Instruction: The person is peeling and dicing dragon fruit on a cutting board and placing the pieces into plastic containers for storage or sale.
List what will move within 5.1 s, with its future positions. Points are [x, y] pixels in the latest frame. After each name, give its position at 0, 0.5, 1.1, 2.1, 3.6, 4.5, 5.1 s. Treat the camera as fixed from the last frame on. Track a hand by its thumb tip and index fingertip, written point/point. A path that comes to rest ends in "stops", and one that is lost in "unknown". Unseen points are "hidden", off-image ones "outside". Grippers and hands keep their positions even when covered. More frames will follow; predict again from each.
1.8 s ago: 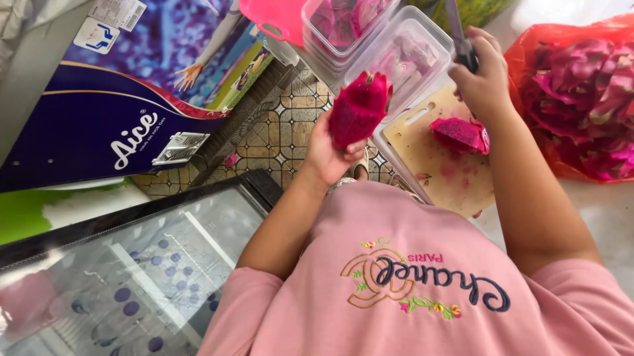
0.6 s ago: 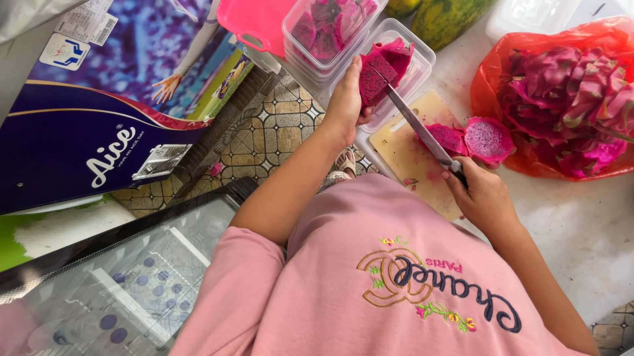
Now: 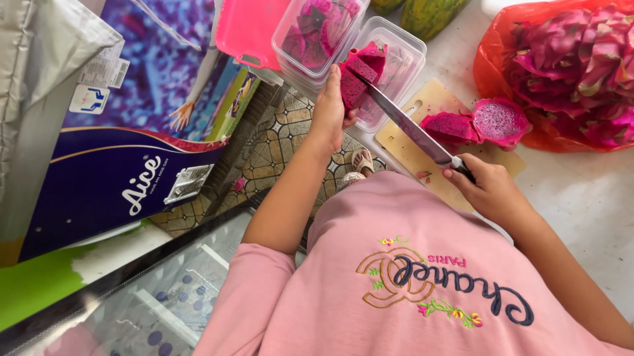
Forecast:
kitchen knife with black handle: [421, 137] [422, 141] [436, 135] [424, 148] [420, 142] [536, 184] [629, 300]
dragon fruit wedge: [361, 75] [361, 79] [345, 72] [355, 72] [372, 56] [539, 29] hidden
left hand: [334, 65]/[350, 77] [338, 68]/[352, 85] [319, 67]/[354, 73] [327, 65]/[347, 85] [353, 42]/[363, 50] [510, 26]/[518, 18] unknown
right hand: [447, 172]/[461, 180] [447, 176]/[456, 182] [458, 176]/[458, 164] [447, 182]/[453, 168] [439, 174]/[449, 176] [520, 224]/[513, 237] [605, 329]/[592, 333]

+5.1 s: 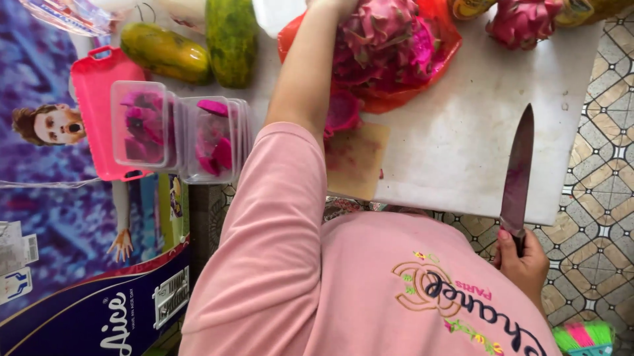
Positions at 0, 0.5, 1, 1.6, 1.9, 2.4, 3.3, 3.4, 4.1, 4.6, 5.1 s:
kitchen knife with black handle: [515, 193] [457, 144] [391, 164] [367, 160] [370, 166] [378, 178] hidden hidden [365, 163] [337, 160] [245, 160]
dragon fruit wedge: [308, 136] [308, 136] [308, 136] [316, 162] [327, 166] [350, 157] [354, 161] [353, 157] [278, 180] [206, 186] [169, 166]
right hand: [503, 231]/[499, 240] [466, 186]/[471, 195] [422, 182]/[422, 166] [372, 161]/[368, 150] [347, 154]/[336, 140] [376, 136]/[358, 132] [393, 142]/[374, 139] [393, 139]/[370, 131] [408, 164]/[390, 151] [369, 182]/[363, 158] [297, 169]/[275, 156]

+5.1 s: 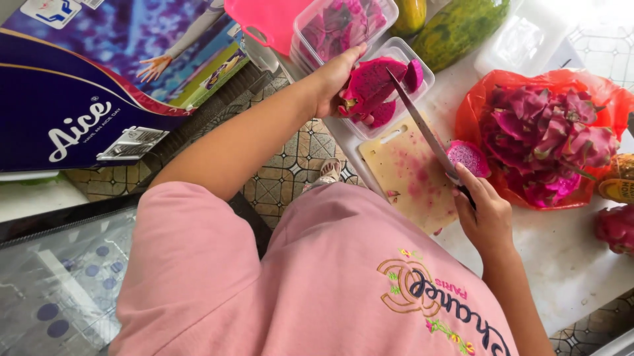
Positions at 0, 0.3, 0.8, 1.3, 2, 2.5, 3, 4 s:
kitchen knife with black handle: [436, 146] [423, 142] [419, 153] [405, 150] [417, 157] [404, 159] [409, 164] [436, 168]
dragon fruit wedge: [371, 85] [372, 83] [366, 86] [370, 87] [364, 75] [371, 69] [374, 71] [354, 66]
left hand: [367, 45]/[379, 89] [370, 37]/[376, 81] [364, 40]/[375, 86] [367, 39]/[373, 77] [360, 29]/[367, 67] [363, 19]/[369, 49] [376, 35]/[380, 55] [338, 43]/[336, 42]
right hand: [458, 191]/[460, 168] [445, 189]/[446, 163] [433, 200]/[438, 175] [425, 199]/[426, 171] [424, 202]/[432, 176] [426, 207]/[428, 181] [429, 207]/[428, 178] [437, 212]/[448, 185]

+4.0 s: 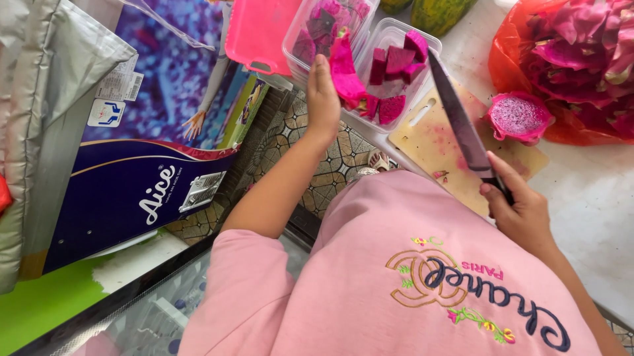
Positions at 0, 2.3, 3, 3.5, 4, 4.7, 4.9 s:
kitchen knife with black handle: [470, 141] [602, 263] [603, 246] [598, 247] [571, 187] [511, 131] [535, 148]
dragon fruit half: [519, 118] [519, 118] [519, 118] [519, 118] [519, 118] [468, 149] [463, 149]
right hand: [486, 189]/[491, 155] [588, 297]/[602, 279] [594, 282]/[602, 273] [587, 288]/[596, 281] [550, 221]/[551, 204] [505, 168]/[508, 161] [520, 188]/[523, 185]

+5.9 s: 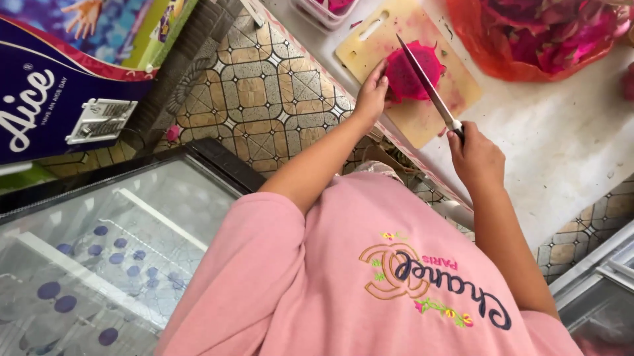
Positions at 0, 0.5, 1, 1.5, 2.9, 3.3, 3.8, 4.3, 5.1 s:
kitchen knife with black handle: [434, 95] [434, 94] [416, 80] [426, 90] [423, 87] [423, 87] [423, 87] [423, 87] [448, 153]
dragon fruit quarter with curled tip: hidden hidden hidden [396, 89] [401, 122] [396, 125] [397, 126] [360, 114] [327, 92]
left hand: [385, 77]/[385, 56] [387, 75]/[386, 54] [392, 53]/[387, 58] [394, 61]/[384, 64] [358, 95]/[382, 91] [351, 97]/[375, 94] [349, 96]/[378, 93] [306, 92]/[347, 80] [269, 108]/[293, 74]
right hand: [453, 133]/[461, 136] [449, 132]/[463, 137] [427, 118]/[440, 118] [430, 117]/[448, 106] [447, 118]/[443, 114] [448, 119]/[442, 117] [452, 122]/[444, 117] [475, 111]/[475, 103] [452, 200]/[459, 177]

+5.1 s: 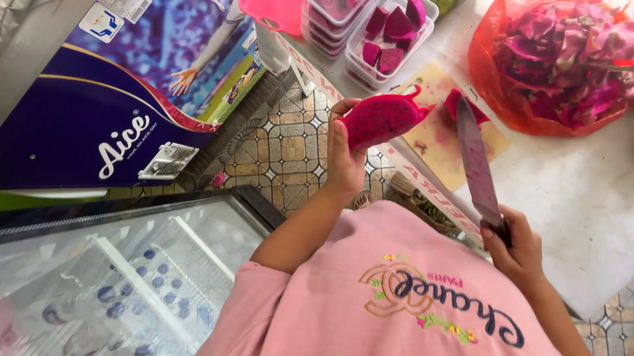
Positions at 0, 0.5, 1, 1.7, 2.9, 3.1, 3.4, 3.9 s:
kitchen knife with black handle: [480, 178] [480, 194] [490, 199] [501, 197] [501, 200] [503, 199] [503, 188] [502, 185]
dragon fruit quarter with curled tip: [382, 119] [394, 117] [410, 121] [405, 117] [402, 110] [404, 109] [409, 107] [414, 117]
left hand: [340, 126]/[356, 107] [352, 123]/[368, 103] [371, 127]/[384, 105] [363, 108]/[383, 99] [358, 107]/[382, 96] [361, 105]/[385, 93] [366, 104]/[389, 93] [372, 112]/[391, 103]
right hand: [488, 231]/[493, 210] [502, 243]/[510, 222] [508, 248]/[512, 226] [521, 252]/[522, 230] [527, 257]/[529, 230] [528, 255]/[529, 228] [528, 249]/[532, 223] [519, 243]/[522, 220]

